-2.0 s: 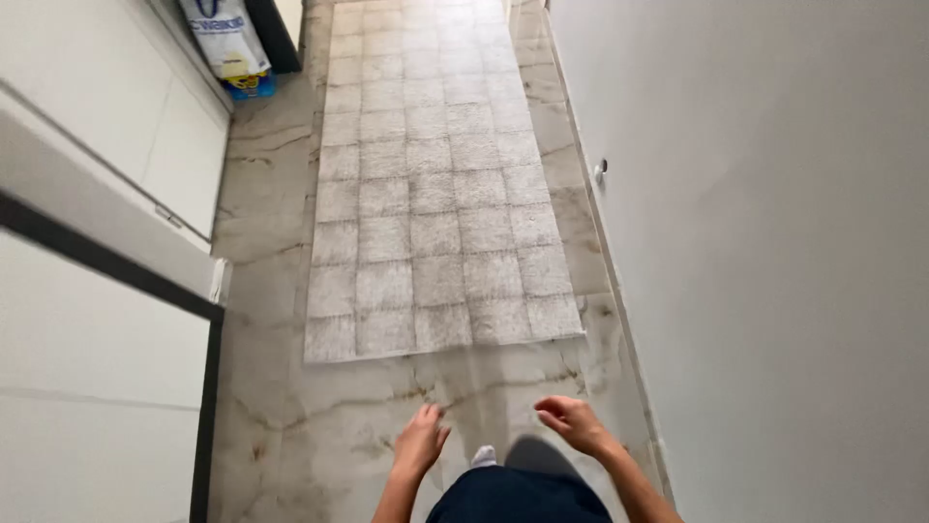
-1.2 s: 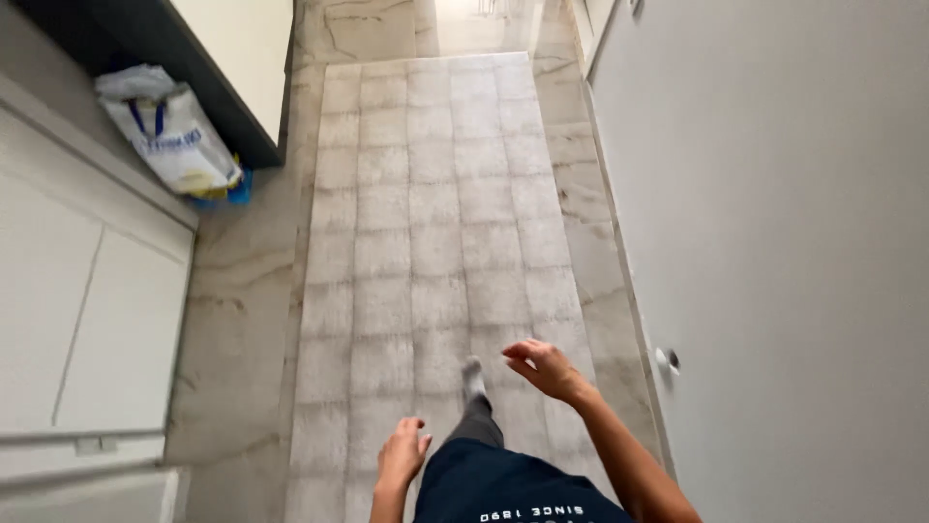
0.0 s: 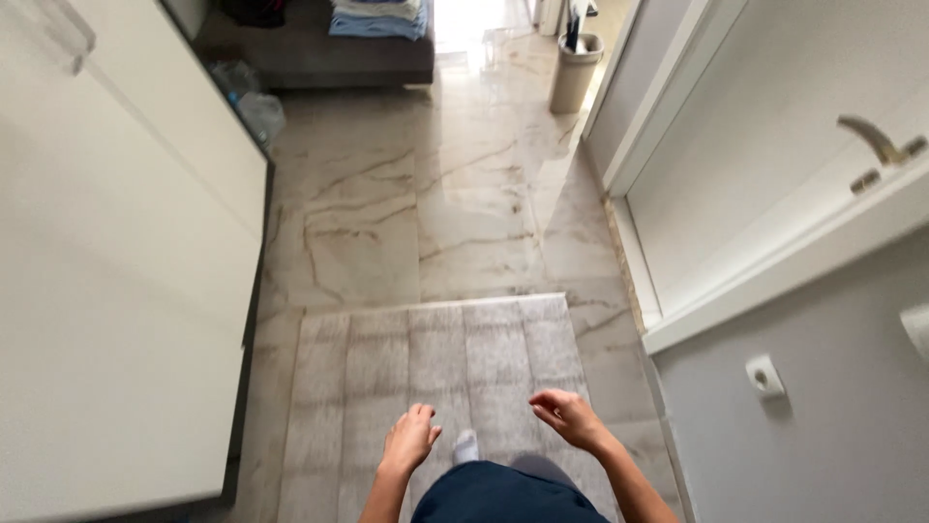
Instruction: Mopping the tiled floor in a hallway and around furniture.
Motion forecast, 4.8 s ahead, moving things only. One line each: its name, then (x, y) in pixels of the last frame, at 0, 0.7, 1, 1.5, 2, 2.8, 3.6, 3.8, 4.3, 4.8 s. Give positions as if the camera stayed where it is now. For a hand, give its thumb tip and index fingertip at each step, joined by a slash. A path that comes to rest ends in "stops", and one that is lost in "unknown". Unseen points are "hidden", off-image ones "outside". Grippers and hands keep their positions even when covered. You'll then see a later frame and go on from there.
flat mop with metal pole and black grip: (575, 22) (575, 22) (575, 22) (575, 22) (634, 70) (544, 107) (527, 90) (523, 33) (526, 85) (531, 106)
left hand: (440, 431)/(433, 417) (460, 144)/(456, 140) (461, 72)/(459, 68) outside outside outside outside outside outside outside
right hand: (535, 409)/(533, 403) (512, 88)/(511, 86) (520, 40)/(520, 40) outside outside outside outside outside outside outside

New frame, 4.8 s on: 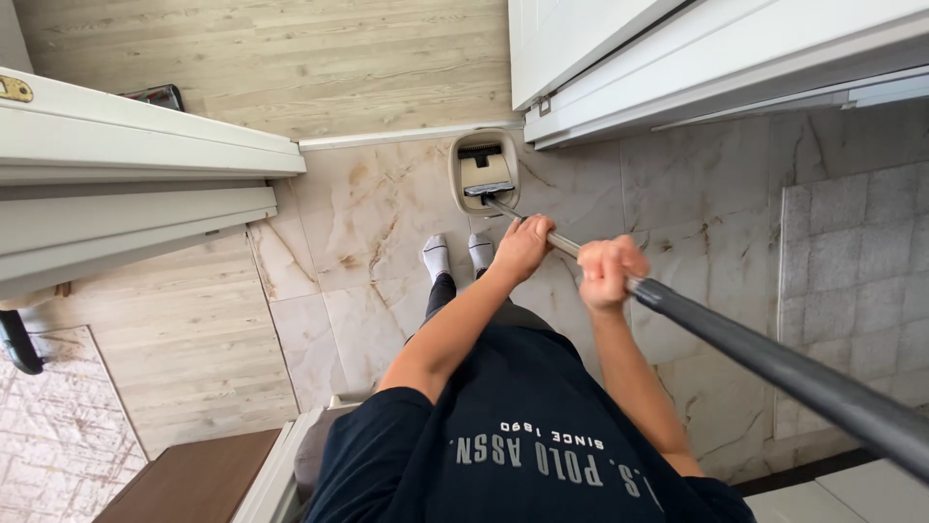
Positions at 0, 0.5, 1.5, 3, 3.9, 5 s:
flat mop with metal pole and black grip: (578, 253) (642, 287) (631, 322) (320, 211) outside outside
left hand: (555, 246)/(552, 226) (608, 297)/(620, 247) (472, 206)/(443, 185) (274, 389)/(252, 382) outside outside
right hand: (613, 247)/(612, 267) (712, 310)/(682, 320) (713, 442)/(699, 408) (220, 327)/(261, 321) outside outside

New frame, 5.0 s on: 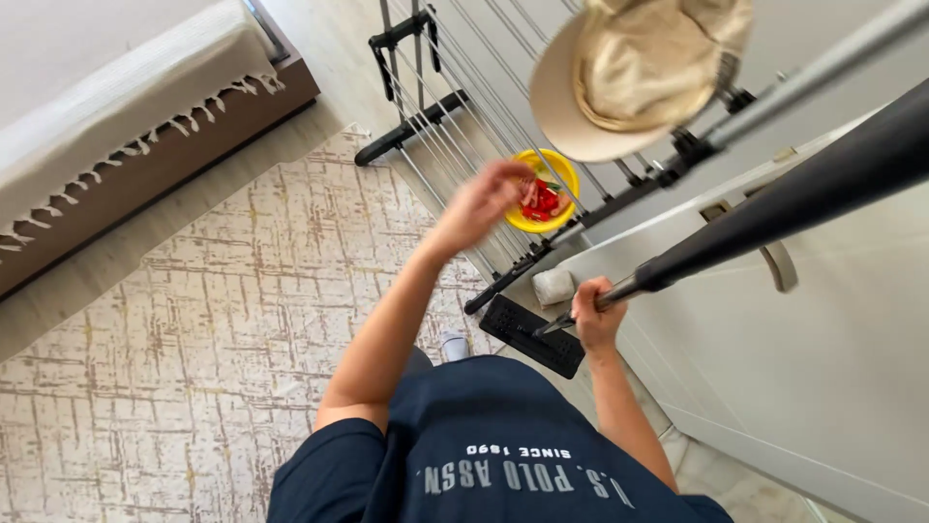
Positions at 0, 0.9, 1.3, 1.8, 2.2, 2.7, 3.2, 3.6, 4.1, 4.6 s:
flat mop with metal pole and black grip: (631, 286) outside outside outside outside outside stops
metal clothes drying rack: (537, 123) (537, 123) (537, 123) (537, 123) (537, 123) (537, 123) (508, 109) (496, 115) (479, 102) (475, 108)
yellow basket of clothespins: (540, 192) (540, 192) (540, 192) (540, 192) (540, 192) (540, 192) (540, 192) (540, 192) (540, 192) (527, 167)
left hand: (519, 188)/(528, 169) outside outside outside outside outside outside outside outside outside
right hand: (585, 284)/(584, 296) (279, 37)/(292, 13) outside outside (363, 15)/(370, 19) (491, 131)/(499, 133) (563, 161)/(574, 109) (609, 176)/(598, 171) (532, 247)/(529, 259) (514, 204)/(520, 214)

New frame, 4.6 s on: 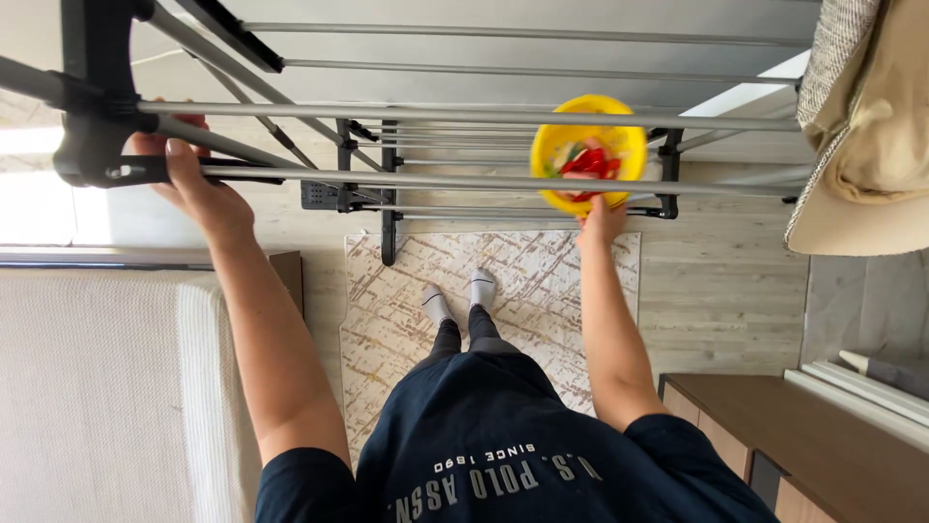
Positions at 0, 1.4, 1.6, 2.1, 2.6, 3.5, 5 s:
metal clothes drying rack: (464, 145) (472, 130) (465, 121) (478, 200) (468, 392) outside outside
yellow basket of clothespins: (588, 155) (336, 251) (331, 251) (313, 317) (284, 446) outside outside
left hand: (173, 148)/(153, 119) (310, 189)/(268, 155) (300, 188)/(266, 158) (279, 236)/(257, 216) (262, 352)/(241, 326) (551, 477)/(555, 440) outside
right hand: (597, 190)/(607, 189) (766, 147)/outside (765, 146)/outside (814, 282)/(793, 114) outside outside outside

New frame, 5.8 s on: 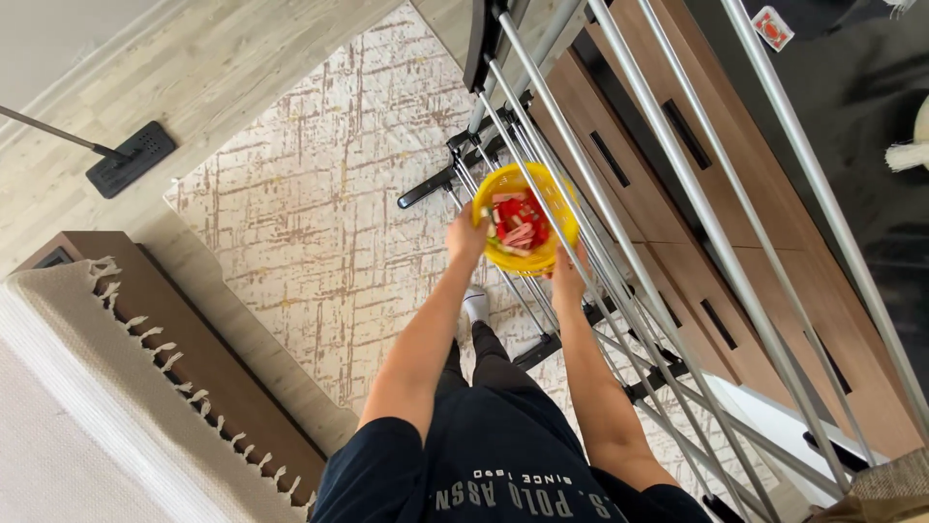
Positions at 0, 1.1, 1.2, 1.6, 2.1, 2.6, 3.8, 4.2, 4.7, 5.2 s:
flat mop with metal pole and black grip: (36, 126) (36, 126) (36, 126) (36, 126) (36, 126) outside outside outside outside outside
yellow basket of clothespins: (524, 218) (549, 218) (549, 218) hidden hidden hidden hidden hidden hidden hidden
left hand: (487, 217)/(474, 201) (359, 243)/(348, 235) (312, 244)/(308, 238) (104, 204)/(106, 201) outside outside outside outside outside outside
right hand: (555, 244)/(560, 238) (385, 187)/(393, 206) (335, 179)/(347, 197) (53, 89)/(75, 103) outside outside outside outside outside outside

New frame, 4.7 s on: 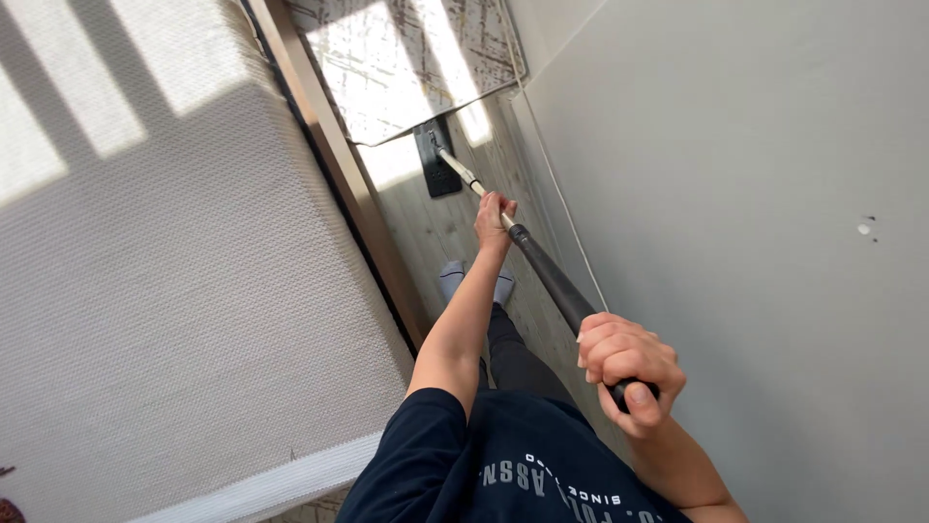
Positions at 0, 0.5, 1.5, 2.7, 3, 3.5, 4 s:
flat mop with metal pole and black grip: (508, 224) (531, 245) (531, 265) (490, 340) (538, 329) (588, 353) (513, 396)
left hand: (516, 199)/(503, 202) (543, 233)/(531, 230) (549, 261)/(540, 263) (500, 355)/(490, 356) (555, 341)/(544, 344) (613, 378)/(603, 372) (530, 434)/(523, 430)
right hand: (627, 383)/(608, 381) (702, 419)/(664, 413) (724, 499)/(697, 490) outside outside outside outside

